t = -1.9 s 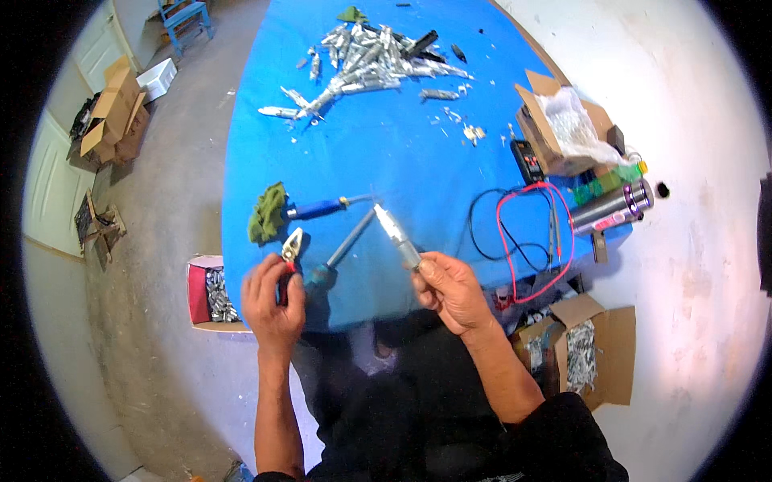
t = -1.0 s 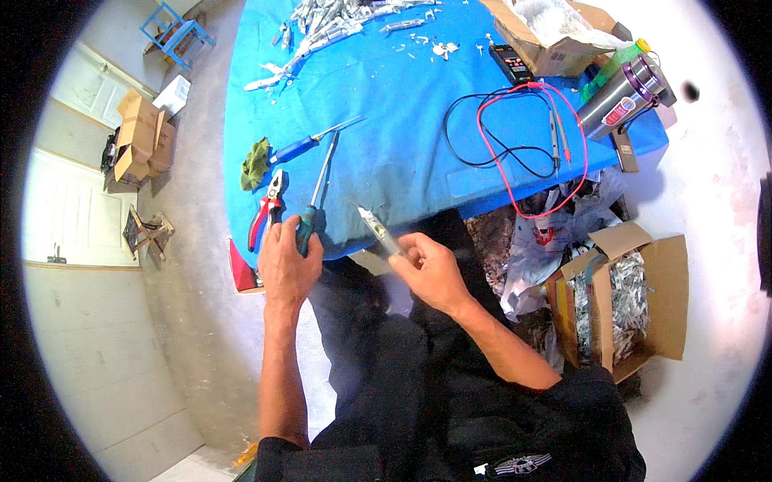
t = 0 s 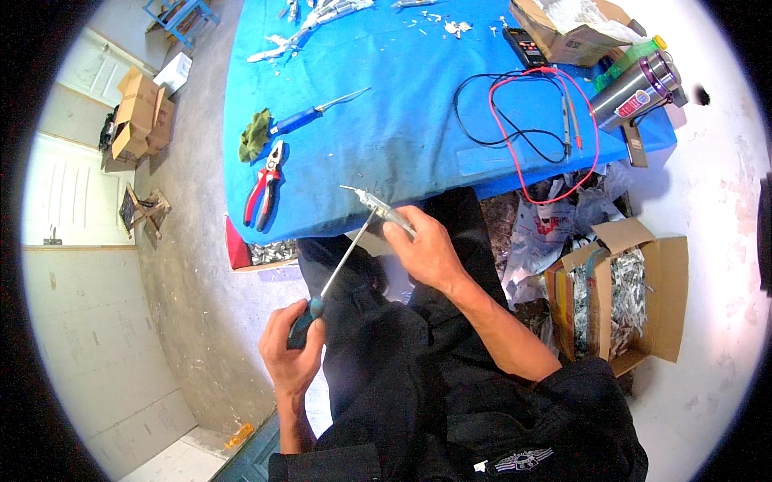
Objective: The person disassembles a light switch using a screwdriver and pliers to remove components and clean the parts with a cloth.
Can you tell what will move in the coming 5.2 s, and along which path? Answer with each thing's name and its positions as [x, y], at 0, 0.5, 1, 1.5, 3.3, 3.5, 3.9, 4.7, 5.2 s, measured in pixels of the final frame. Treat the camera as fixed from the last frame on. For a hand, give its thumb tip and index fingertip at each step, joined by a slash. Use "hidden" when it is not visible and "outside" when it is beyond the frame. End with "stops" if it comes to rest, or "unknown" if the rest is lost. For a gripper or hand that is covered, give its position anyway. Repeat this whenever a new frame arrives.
teal-handled screwdriver: [329, 283] [330, 284] [332, 282] [330, 287] [325, 276] [325, 274] [322, 267] [323, 259] [322, 260]
left hand: [316, 322]/[303, 303] [317, 323]/[305, 305] [319, 323]/[306, 302] [316, 326]/[303, 306] [306, 315]/[296, 296] [303, 311]/[297, 291] [303, 302]/[297, 282] [299, 295]/[297, 273] [306, 293]/[296, 272]
right hand: [389, 225]/[392, 218] [392, 226]/[389, 219] [391, 223]/[390, 216] [389, 231]/[391, 214] [391, 215]/[397, 233] [391, 216]/[402, 231] [392, 214]/[405, 228] stops

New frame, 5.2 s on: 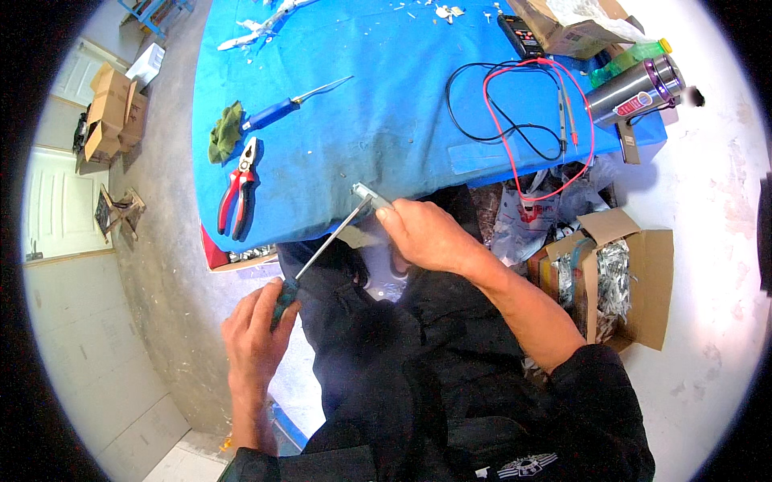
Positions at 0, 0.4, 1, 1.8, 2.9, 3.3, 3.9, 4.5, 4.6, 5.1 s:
left hand: [291, 305]/[278, 284] [288, 302]/[277, 282] [292, 305]/[281, 284] [278, 309]/[267, 285] [289, 313]/[281, 291] [286, 316]/[277, 290] [288, 322]/[279, 295] [293, 324]/[283, 296] stops

